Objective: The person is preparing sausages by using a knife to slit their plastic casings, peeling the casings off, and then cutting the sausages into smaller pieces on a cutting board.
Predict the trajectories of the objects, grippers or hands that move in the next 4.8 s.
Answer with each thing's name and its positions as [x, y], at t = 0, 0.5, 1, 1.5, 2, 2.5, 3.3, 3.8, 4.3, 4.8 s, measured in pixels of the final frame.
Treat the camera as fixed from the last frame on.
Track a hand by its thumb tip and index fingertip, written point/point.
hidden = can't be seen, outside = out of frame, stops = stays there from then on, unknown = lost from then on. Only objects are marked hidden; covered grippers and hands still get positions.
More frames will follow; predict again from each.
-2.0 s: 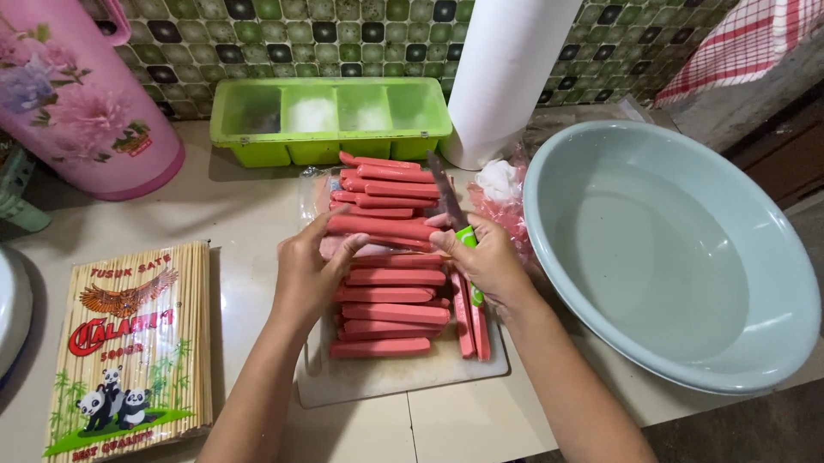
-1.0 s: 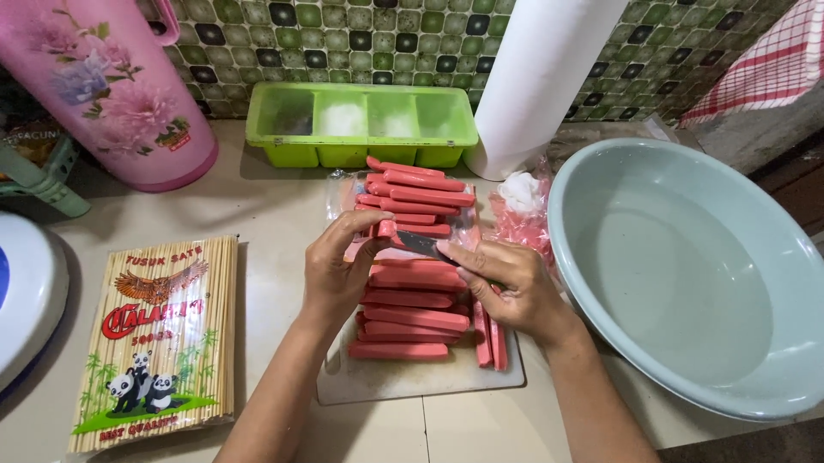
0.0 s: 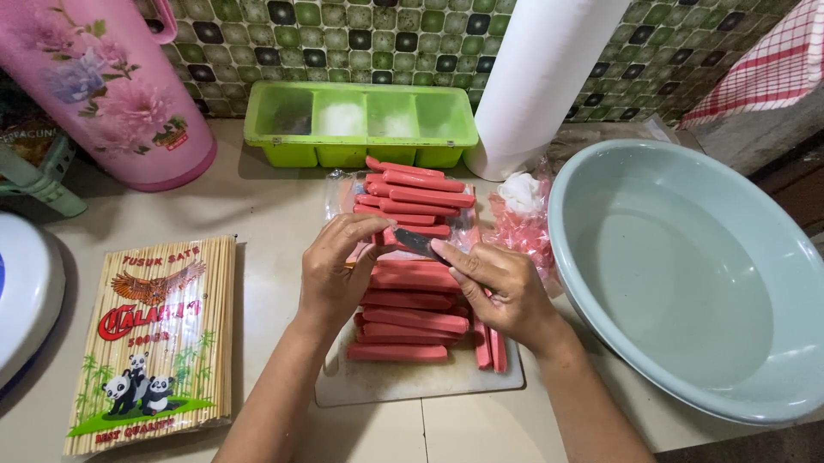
green-handled knife: [440, 252] [472, 233] [443, 274] [439, 261] [441, 247] [441, 243] [442, 260] [439, 260] [476, 251] [450, 264]
red sausage: [385, 237] [424, 263] [419, 257] [420, 260] [429, 254] [426, 249] [382, 234] [384, 235] [400, 242] [416, 249]
left hand: [389, 242]/[393, 225] [420, 264]/[431, 253] [408, 255]/[426, 246] [412, 257]/[422, 248] [416, 259]/[430, 242] [415, 255]/[426, 231] [379, 232]/[391, 215] [382, 233]/[395, 216] [406, 259]/[434, 257] [410, 256]/[416, 229]
right hand: [456, 274]/[434, 246] [487, 251]/[477, 204] [443, 279]/[422, 241] [449, 267]/[428, 243] [457, 256]/[439, 238] [460, 256]/[441, 235] [448, 268]/[451, 227] [444, 266]/[447, 229] [470, 248]/[471, 218] [458, 263]/[433, 225]

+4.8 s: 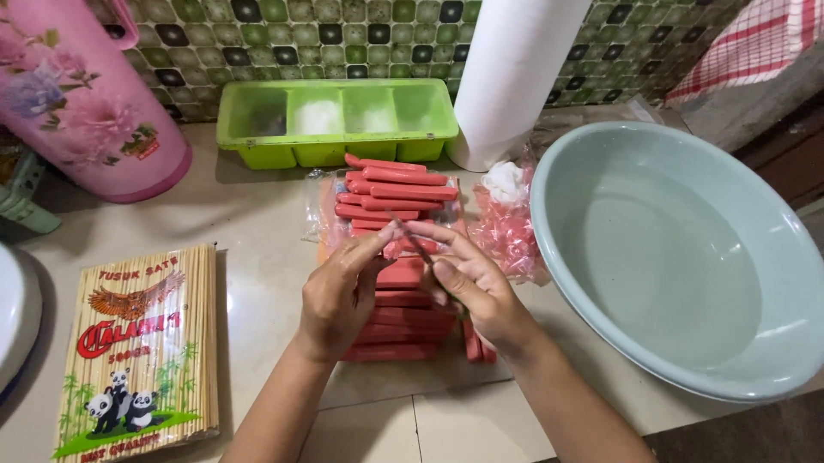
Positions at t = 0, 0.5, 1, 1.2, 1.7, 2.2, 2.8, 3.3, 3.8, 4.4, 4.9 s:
green-handled knife: [429, 261] [419, 251] [434, 239] [442, 235] [502, 208] [527, 219] [492, 222] [447, 208] [452, 253] [413, 263] [410, 260]
red sausage: [393, 248] [391, 249] [380, 245] [362, 233] [330, 204] [321, 206] [323, 209] [369, 223] [382, 232] [352, 233] [351, 238]
clear plastic casing strip: hidden hidden hidden [399, 226] [441, 191] [516, 190] hidden hidden hidden hidden hidden
left hand: [388, 255]/[390, 228] [393, 254]/[388, 232] [387, 253]/[381, 245] [364, 238]/[346, 228] [296, 211]/[258, 198] [295, 209]/[262, 199] [301, 212]/[267, 200] [331, 224]/[301, 187] [357, 232]/[348, 196] [358, 242]/[353, 203] [354, 240]/[349, 210]
right hand: [435, 260]/[411, 222] [431, 258]/[407, 230] [441, 245]/[425, 216] [446, 242]/[435, 210] [507, 211]/[506, 176] [535, 200]/[538, 169] [499, 262]/[522, 205] [464, 235]/[459, 197] [419, 255]/[426, 236] [416, 279]/[407, 236] [416, 279]/[409, 236]

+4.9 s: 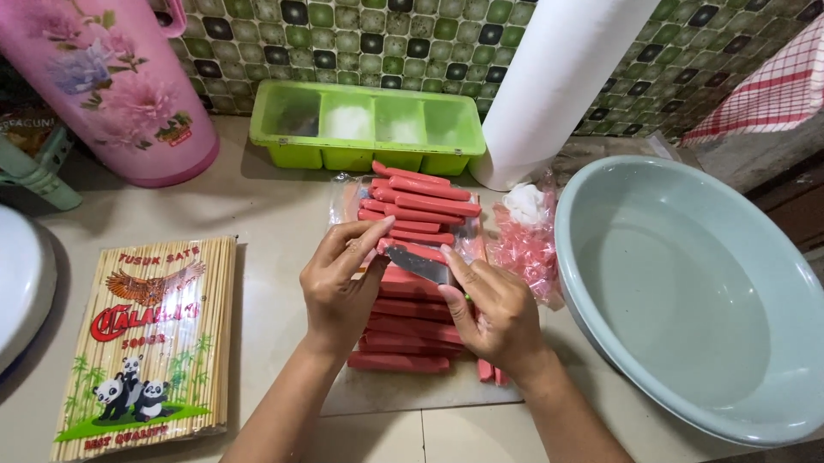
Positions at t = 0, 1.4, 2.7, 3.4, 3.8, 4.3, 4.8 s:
green-handled knife: [440, 274] [505, 259] [456, 267] [452, 265] [483, 239] [453, 275] [445, 267]
red sausage: [384, 246] [421, 245] [392, 230] [392, 239] [422, 259] [414, 264] [426, 269]
left hand: [384, 248]/[387, 218] [403, 249]/[380, 228] [386, 241]/[396, 209] [393, 249]/[405, 225] [418, 262]/[437, 243] [419, 268]/[431, 251] [427, 271]/[434, 259]
right hand: [445, 293]/[442, 249] [481, 255]/[477, 243] [457, 278]/[451, 246] [454, 277]/[449, 245] [495, 243]/[469, 272] [466, 276]/[443, 246] [461, 275]/[443, 250]

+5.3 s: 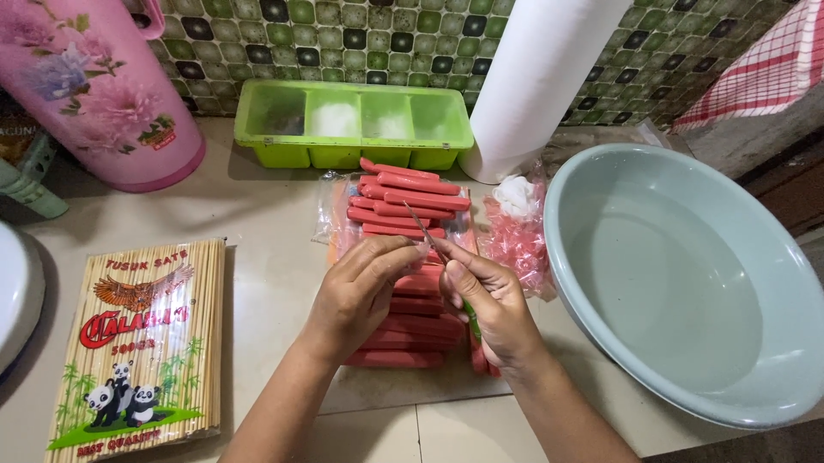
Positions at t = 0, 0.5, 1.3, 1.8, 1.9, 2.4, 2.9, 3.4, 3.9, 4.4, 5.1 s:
green-handled knife: [443, 260] [440, 254] [489, 247] [538, 241] [544, 234] [503, 218] [499, 245] [500, 229] [431, 292] [434, 274] [466, 250]
red sausage: hidden hidden [357, 217] [350, 210] [342, 208] [348, 213] [351, 222] [331, 230] [411, 256] [406, 254] [368, 229]
clear plastic casing strip: hidden hidden [437, 213] [476, 203] [504, 209] hidden hidden hidden hidden hidden hidden
left hand: [411, 263]/[425, 251] [403, 253]/[407, 240] [324, 225]/[293, 216] [315, 217]/[283, 207] [313, 216]/[282, 206] [322, 219]/[290, 206] [334, 220]/[291, 198] [336, 225]/[320, 195] [397, 262]/[411, 245] [399, 259]/[410, 249] [331, 223]/[337, 205]
right hand: [454, 263]/[438, 237] [451, 262]/[436, 233] [492, 233]/[489, 204] [552, 222]/[555, 199] [556, 220]/[562, 195] [506, 266]/[516, 225] [495, 279]/[524, 239] [504, 243]/[502, 208] [433, 301]/[427, 245] [434, 287]/[422, 246] [474, 251]/[460, 217]

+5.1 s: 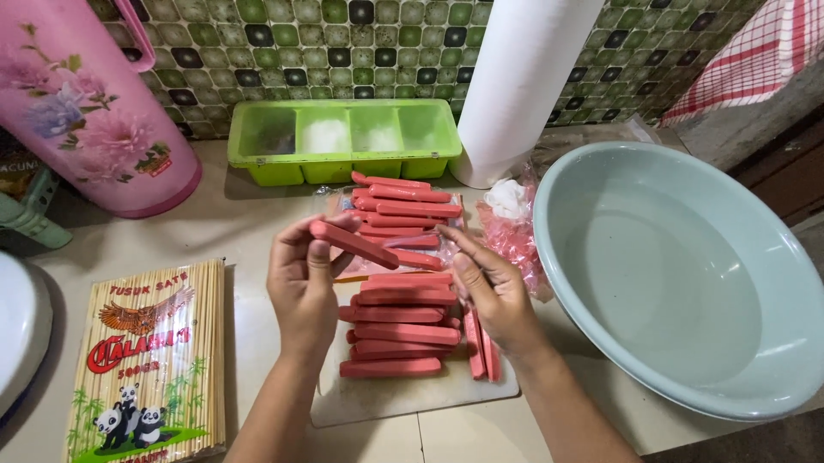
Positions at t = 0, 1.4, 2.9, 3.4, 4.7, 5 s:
green-handled knife: [453, 257] [487, 243] [495, 272] [474, 265] [440, 251] [431, 267]
red sausage: [354, 243] [381, 254] [501, 291] [475, 350] stops
red sausage: [412, 258] [412, 258] [412, 258] [412, 258] [366, 253] [366, 254]
left hand: [318, 240]/[324, 221] [333, 237]/[324, 222] [343, 235]/[360, 230] [317, 229]/[338, 226] [377, 260]/[368, 239] [373, 261]/[369, 241]
right hand: [461, 258]/[446, 225] [498, 279]/[514, 233] [473, 314]/[477, 295] [461, 292]/[468, 266] [453, 267]/[431, 236] [448, 278]/[424, 233]

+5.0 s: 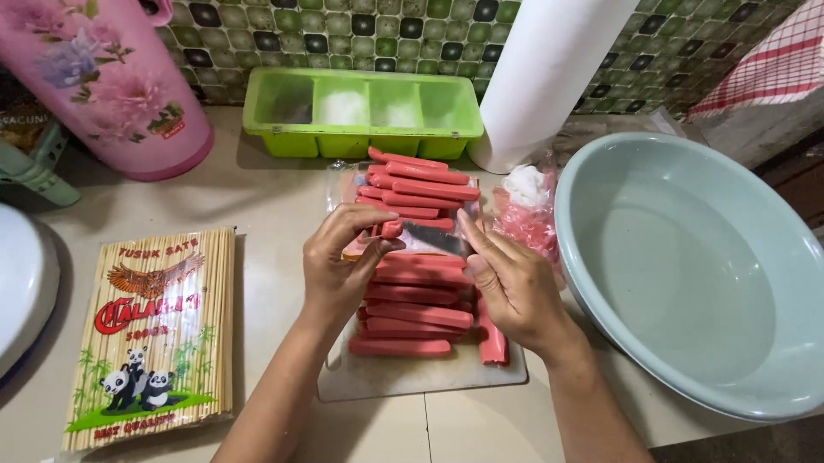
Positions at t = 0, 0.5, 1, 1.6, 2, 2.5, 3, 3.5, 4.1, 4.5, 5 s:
green-handled knife: [457, 246] [486, 248] [483, 269] [460, 249] [454, 249] [451, 252] [446, 242] [443, 253] [441, 250] [471, 246] [439, 257]
red sausage: [390, 229] [406, 233] [438, 256] [386, 237] [383, 235] [382, 234] [407, 254] [377, 234] [381, 240] [398, 252] [374, 239]
left hand: [394, 237]/[392, 216] [388, 228]/[368, 215] [417, 256]/[436, 235] [400, 240]/[402, 219] [398, 239]/[396, 222] [396, 232]/[383, 228] [417, 248]/[402, 247] [393, 231]/[375, 232] [396, 238]/[379, 244] [408, 244]/[399, 250] [383, 227]/[371, 235]
right hand: [474, 259]/[452, 210] [458, 257]/[458, 232] [440, 280]/[445, 246] [475, 261]/[454, 234] [464, 264]/[448, 234] [464, 262]/[446, 241] [462, 260]/[449, 235] [456, 265]/[438, 243] [454, 266]/[437, 238] [477, 257]/[462, 231] [452, 270]/[436, 244]

